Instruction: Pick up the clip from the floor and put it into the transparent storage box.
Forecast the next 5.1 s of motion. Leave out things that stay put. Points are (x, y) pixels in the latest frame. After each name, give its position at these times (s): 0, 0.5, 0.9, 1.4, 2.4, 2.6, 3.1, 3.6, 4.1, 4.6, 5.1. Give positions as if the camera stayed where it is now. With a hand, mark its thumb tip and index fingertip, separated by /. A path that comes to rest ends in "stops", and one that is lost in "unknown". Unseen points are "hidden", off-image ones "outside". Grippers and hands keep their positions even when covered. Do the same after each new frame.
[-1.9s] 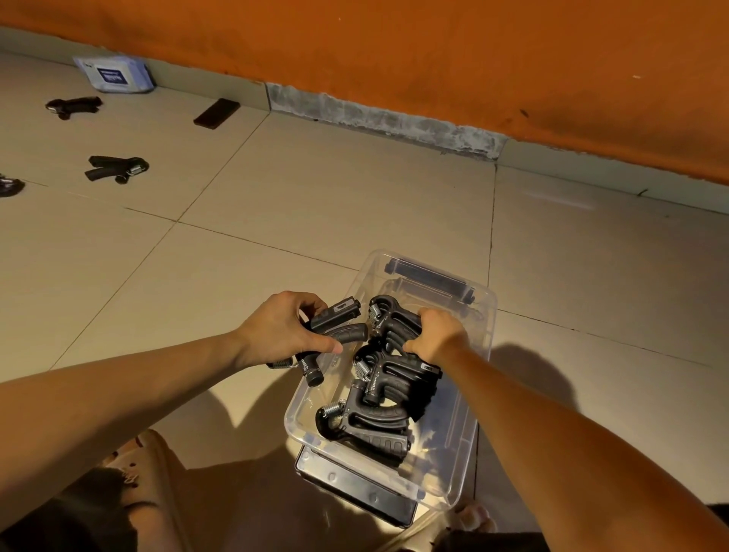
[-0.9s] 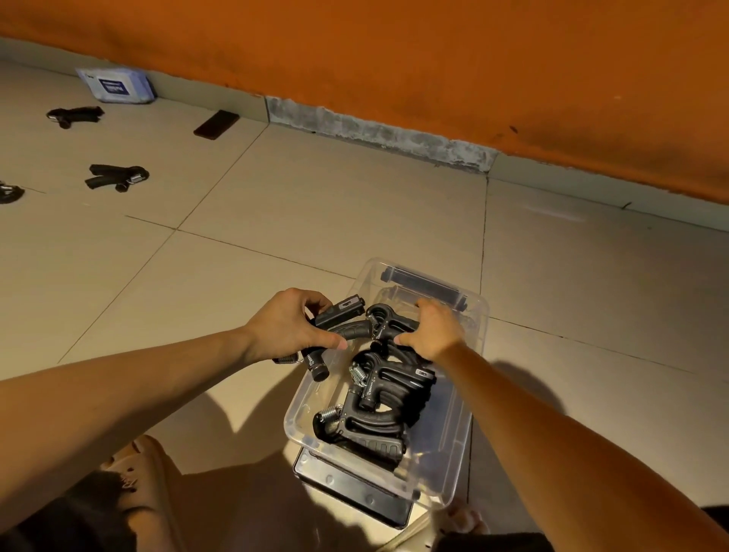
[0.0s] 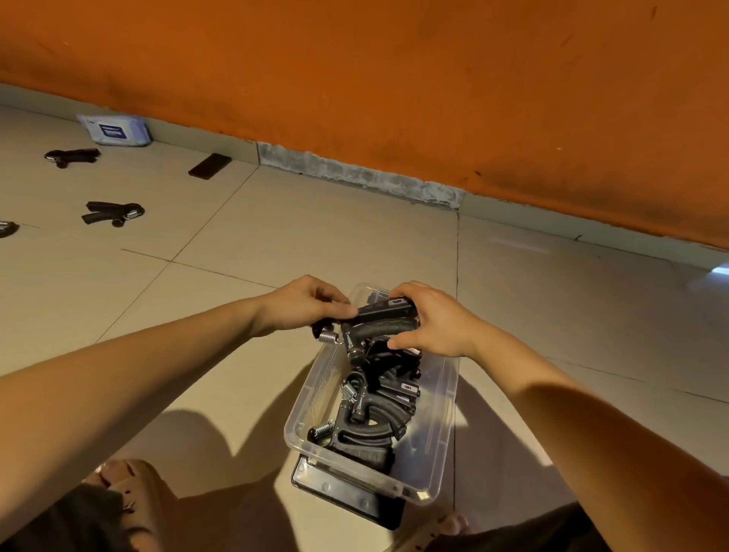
black hand grip strengthener: (367, 323) (386, 317) (383, 338) (376, 339) (381, 347) stops
black hand grip strengthener: (114, 213) (114, 213) (114, 213) (114, 213) (114, 213) (114, 213) (114, 213) (114, 213) (114, 213) (121, 213) (103, 231)
left hand: (354, 312)/(354, 314) (352, 301)/(357, 303) (327, 359)/(339, 315) (325, 366)/(343, 311) (278, 308)/(286, 280) (163, 275)/(181, 252) outside outside outside outside outside
right hand: (386, 343)/(387, 301) (398, 339)/(403, 306) (397, 354)/(408, 336) (386, 355)/(402, 332) (351, 277)/(358, 275) (252, 239)/(262, 240) outside outside (25, 212)/(38, 210) (88, 208)/(105, 204) (66, 248)/(79, 242)

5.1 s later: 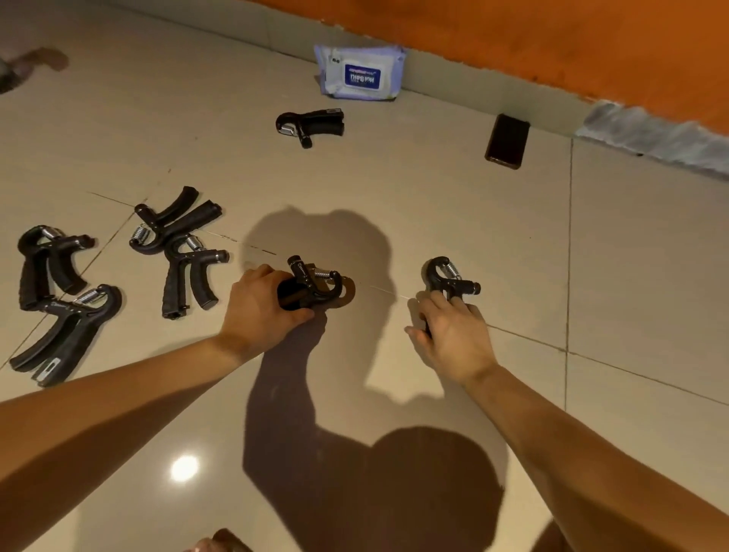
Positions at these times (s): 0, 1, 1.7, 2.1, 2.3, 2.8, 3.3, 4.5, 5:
black hand grip strengthener: (445, 290) (443, 344) hidden hidden hidden hidden outside outside outside
black hand grip strengthener: (308, 288) (312, 359) hidden hidden hidden hidden hidden outside hidden
left hand: (314, 310)/(297, 289) (322, 393)/(296, 353) unknown
right hand: (413, 329)/(423, 315) (438, 387)/(464, 359) unknown

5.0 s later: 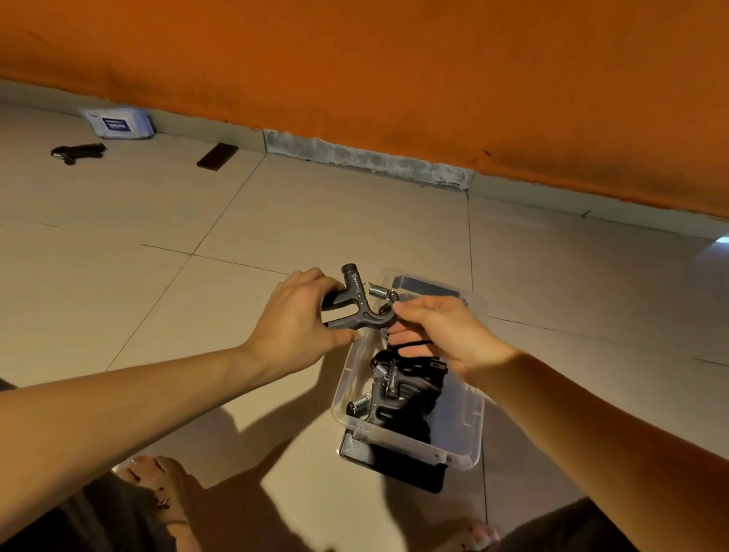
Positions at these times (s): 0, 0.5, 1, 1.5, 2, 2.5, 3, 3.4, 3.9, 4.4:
black hand grip strengthener: (359, 303) (380, 326) (365, 308) (378, 304) (402, 360) (401, 365) (399, 368) (399, 377) stops
left hand: (362, 332)/(342, 293) (360, 279)/(352, 265) (348, 280)/(353, 258) (355, 300)/(352, 284) (352, 392)/(367, 327) (344, 400)/(368, 326) (344, 400)/(367, 326) (331, 384)/(349, 320) (96, 290)/(95, 270) outside
right hand: (392, 307)/(390, 315) (393, 273)/(379, 283) (364, 287)/(375, 274) (378, 324)/(384, 281) (417, 374)/(415, 337) (406, 381)/(408, 342) (407, 380)/(411, 340) (392, 335)/(400, 320) (168, 282)/(177, 271) outside

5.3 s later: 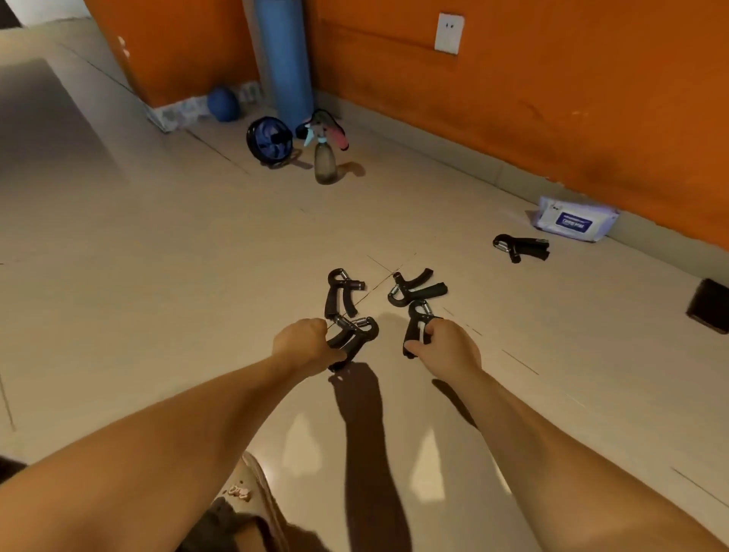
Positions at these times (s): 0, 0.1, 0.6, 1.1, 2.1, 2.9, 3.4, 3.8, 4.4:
black hand grip strengthener: (419, 326) (419, 326) (421, 320) (466, 365) hidden hidden hidden hidden hidden
black hand grip strengthener: (352, 338) (352, 338) (354, 335) (387, 351) outside hidden hidden hidden hidden
left hand: (342, 348)/(323, 335) (347, 344)/(327, 327) (352, 360)/(339, 341) (386, 382)/(373, 355) outside unknown
right hand: (405, 341)/(421, 339) (406, 337)/(421, 329) (411, 347)/(430, 325) (474, 395)/(480, 374) unknown

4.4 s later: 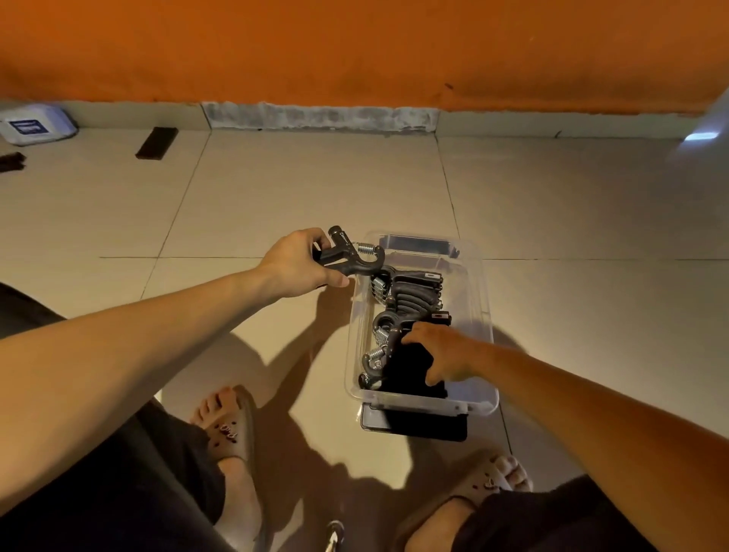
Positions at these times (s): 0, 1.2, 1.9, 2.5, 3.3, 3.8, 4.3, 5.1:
black hand grip strengthener: (349, 255) (370, 262) (414, 286) (396, 264) (403, 316) (400, 327) (404, 333) (404, 333)
left hand: (349, 284)/(328, 259) (380, 292)/(348, 271) (369, 233)/(357, 245) (359, 242)/(363, 244) (359, 373)/(361, 297) (359, 372)/(361, 298) (364, 364)/(358, 299) (124, 350)/(132, 312)
right hand: (429, 383)/(402, 338) (409, 259)/(399, 269) (411, 237)/(402, 260) (404, 285)/(405, 255) (418, 328)/(417, 297) (417, 332)/(415, 298) (410, 310)/(419, 290) (163, 292)/(174, 282)

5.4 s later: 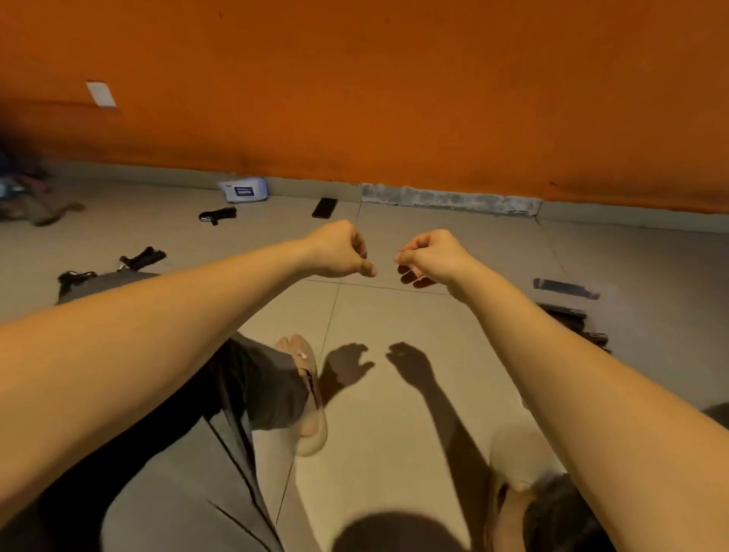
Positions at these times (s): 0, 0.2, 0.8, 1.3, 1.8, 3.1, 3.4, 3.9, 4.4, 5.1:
black hand grip strengthener: (75, 280) (75, 280) (75, 280) (75, 280) (81, 280) (154, 261) (160, 262) (159, 251) (131, 227) (141, 220)
black hand grip strengthener: (141, 259) (141, 259) (141, 259) (141, 259) (138, 259) (155, 259) (161, 259) (159, 248) (129, 223) (134, 221)
black hand grip strengthener: (218, 215) (218, 215) (218, 215) (218, 215) (218, 215) (218, 216) (218, 225) (192, 233) (167, 217) (191, 209)
left hand: (379, 273)/(363, 268) (275, 276)/(260, 275) (87, 248)/(73, 253) (74, 248)/(62, 251) (95, 277)/(70, 287) (166, 263)/(141, 266) (167, 262)/(143, 267) (165, 254)/(151, 254) (139, 233)/(120, 228) (137, 240)/(121, 223)
right hand: (400, 257)/(401, 261) (304, 256)/(308, 260) (151, 219)/(158, 221) (154, 215)/(157, 218) (157, 260)/(148, 249) (224, 224)/(220, 214) (221, 226)/(225, 223) (190, 237)/(198, 233) (167, 221)/(177, 212) (190, 221)/(204, 203)

